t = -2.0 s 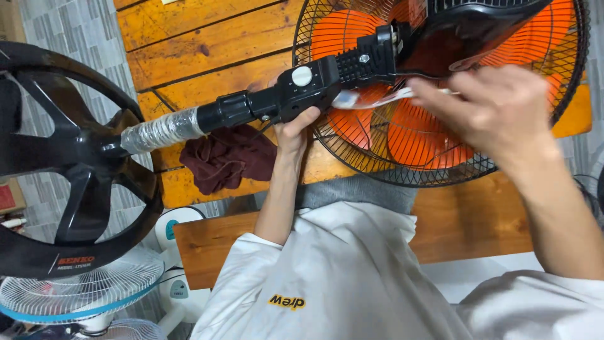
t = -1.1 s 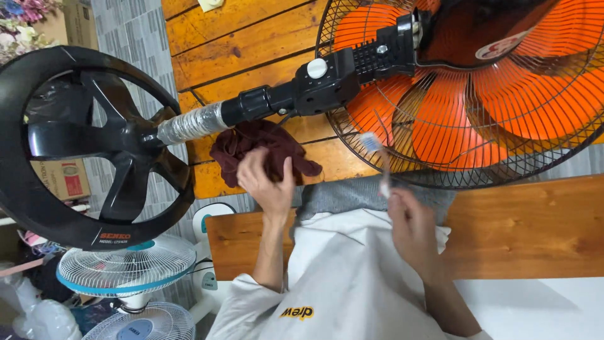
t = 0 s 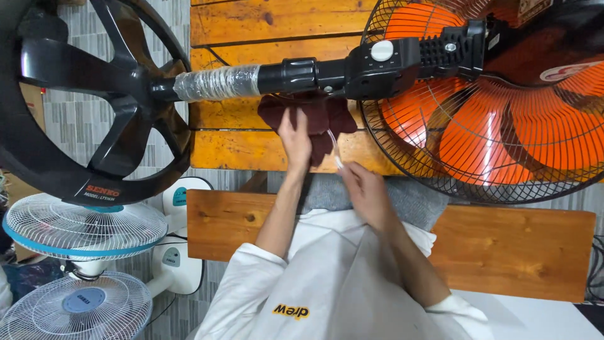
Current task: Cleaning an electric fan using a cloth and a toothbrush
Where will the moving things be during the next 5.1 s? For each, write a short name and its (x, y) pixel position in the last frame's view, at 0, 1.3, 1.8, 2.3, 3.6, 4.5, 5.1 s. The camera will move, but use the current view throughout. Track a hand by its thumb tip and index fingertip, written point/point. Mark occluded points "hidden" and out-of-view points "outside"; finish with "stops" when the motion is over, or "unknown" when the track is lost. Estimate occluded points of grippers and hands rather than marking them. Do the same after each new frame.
white toothbrush: (336, 154) (372, 122) (384, 114) (392, 114) (482, 133) (513, 102) (520, 114)
maroon cloth: (310, 121) (292, 124) stops
left hand: (301, 110)/(296, 102) (341, 87)/(335, 68) (345, 88)/(343, 80) (348, 91)/(344, 82) (348, 94)/(342, 75) (355, 94)/(350, 69) (356, 94)/(352, 71)
right hand: (343, 171)/(337, 176) (341, 136)/(340, 137) (353, 137)/(350, 138) (359, 129)/(359, 122) (463, 157)/(460, 150) (542, 106)/(556, 87) (547, 121)/(556, 101)

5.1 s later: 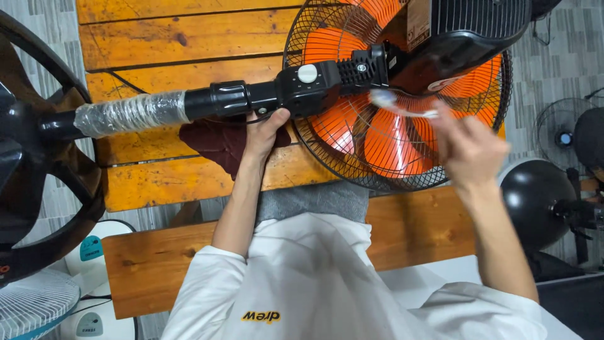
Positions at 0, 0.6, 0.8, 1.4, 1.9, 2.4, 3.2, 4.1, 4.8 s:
white toothbrush: (418, 114) (438, 97) (406, 110) (417, 52) (396, 65) (405, 60) (434, 102) (428, 101) (461, 111)
left hand: (285, 108)/(277, 87) (287, 109)/(279, 90) (288, 109)/(278, 87) (290, 114)/(284, 94) (285, 113)/(276, 95) (289, 114)/(281, 95) (276, 113)/(262, 85) (267, 113)/(255, 82) (266, 113)/(258, 81)
right hand: (437, 118)/(440, 103) (449, 108)/(455, 90) (426, 112)/(430, 95) (441, 67)/(447, 61) (418, 43)/(457, 85) (427, 50)/(450, 86) (449, 102)/(456, 96) (451, 106)/(454, 100) (478, 115)/(487, 118)

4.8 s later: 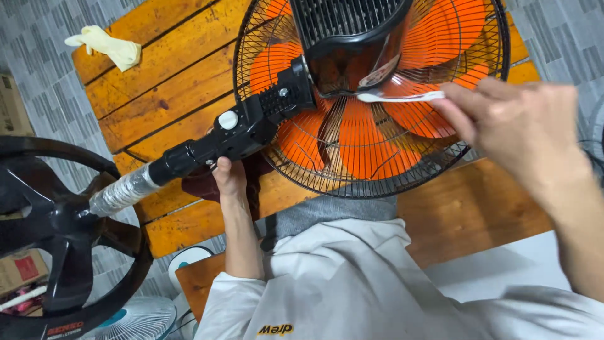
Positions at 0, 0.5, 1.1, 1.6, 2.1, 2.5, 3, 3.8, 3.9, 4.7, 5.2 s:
white toothbrush: (415, 98) (434, 79) (480, 15) (412, 45) (419, 55) (305, 232) (237, 223) (242, 213) (243, 221) (302, 120) (293, 113)
maroon cloth: (213, 184) (213, 184) (213, 184) (213, 184) (213, 184) (227, 180) (233, 181) (235, 173) (241, 181) (210, 165) (210, 165)
left hand: (225, 160)/(217, 130) (220, 158)/(218, 126) (220, 159)/(217, 125) (220, 159)/(222, 125) (222, 159)/(217, 128) (227, 194)/(209, 186) (209, 204)/(206, 200) (212, 174)/(230, 179) (239, 172)/(230, 181) (226, 132)/(226, 104) (202, 142)/(232, 113)
right hand: (434, 99)/(452, 96) (453, 69)/(467, 63) (502, 31)/(501, 37) (417, 67)/(427, 69) (426, 81)/(436, 93) (324, 246)/(320, 238) (245, 224)/(242, 227) (249, 215)/(249, 220) (251, 222)/(250, 224) (311, 133)/(312, 123) (299, 119)/(303, 114)

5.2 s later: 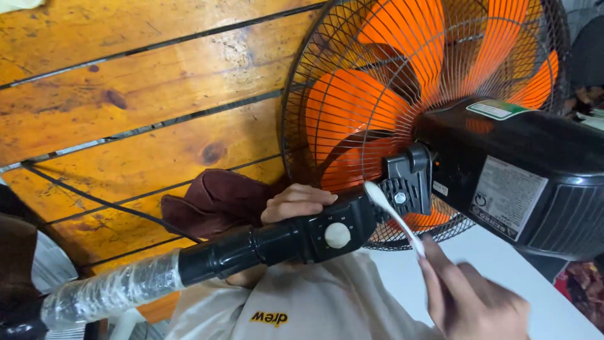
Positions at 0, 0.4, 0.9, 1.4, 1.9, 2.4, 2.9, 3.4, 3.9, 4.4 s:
white toothbrush: (406, 229) (430, 222) (427, 242) (437, 225) (444, 220) (435, 197) (441, 215) (446, 243) (449, 236) (477, 233)
left hand: (297, 265)/(319, 208) (291, 261)/(313, 206) (295, 271)/(317, 205) (290, 274)/(311, 205) (305, 269)/(308, 207) (293, 292)/(310, 208) (318, 284)/(315, 205) (329, 263)/(314, 214) (331, 264)/(315, 213) (331, 254)/(315, 208)
right hand: (431, 259)/(429, 246) (444, 260)/(443, 257) (446, 268)/(445, 255) (442, 257)/(457, 239) (456, 247)/(466, 241) (447, 235)/(460, 221) (445, 256)/(460, 242) (461, 273)/(476, 262) (479, 278)/(483, 259) (478, 282)/(498, 268)

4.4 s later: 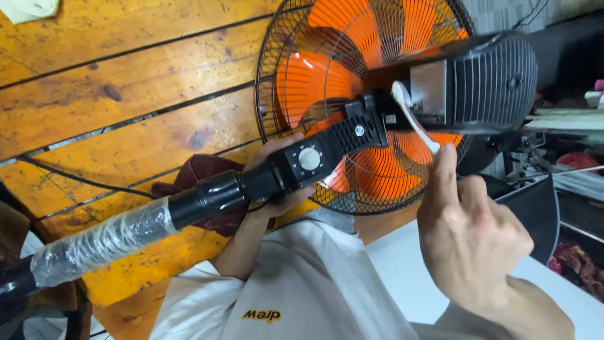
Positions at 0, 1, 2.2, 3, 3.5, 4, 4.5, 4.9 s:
white toothbrush: (419, 129) (261, 236) (272, 249) (369, 179) (334, 190) (334, 187) (324, 190) (321, 180)
maroon cloth: (208, 189) (215, 205) (238, 212) (230, 201) stops
left hand: (312, 188)/(290, 143) (212, 207)/(196, 202) (239, 215)/(235, 202) (311, 187)/(274, 148) (311, 183)/(273, 150) (309, 183)/(274, 148) (309, 189)/(271, 149) (308, 189)/(271, 148)
right hand: (432, 172)/(441, 152) (265, 240)/(261, 240) (288, 256)/(283, 259) (402, 187)/(396, 172) (374, 197)/(367, 177) (370, 196)/(362, 177) (359, 200)/(351, 180) (354, 200)/(350, 176)

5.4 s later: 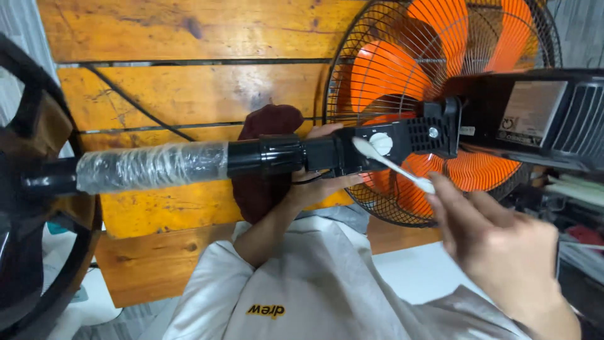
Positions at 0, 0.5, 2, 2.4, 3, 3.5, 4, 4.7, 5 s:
white toothbrush: (402, 171) (439, 169) (350, 234) (293, 222) (406, 194) (431, 174) (431, 177) (401, 180) (410, 184)
maroon cloth: (264, 168) (264, 168) (260, 165) (269, 172) (206, 175) (181, 170) stops
left hand: (359, 177)/(337, 127) (358, 175)/(337, 127) (284, 199)/(271, 181) (269, 188)/(265, 173) (244, 176)/(200, 164) (248, 191)/(196, 197) (354, 200)/(315, 120) (358, 177)/(338, 123) (358, 178)/(336, 124)
right hand: (423, 205)/(424, 178) (454, 204)/(452, 190) (369, 244)/(361, 241) (301, 223)/(296, 232) (417, 218)/(425, 199) (436, 209)/(444, 189) (451, 206)/(454, 194) (424, 206)/(431, 193) (437, 197)/(447, 193)

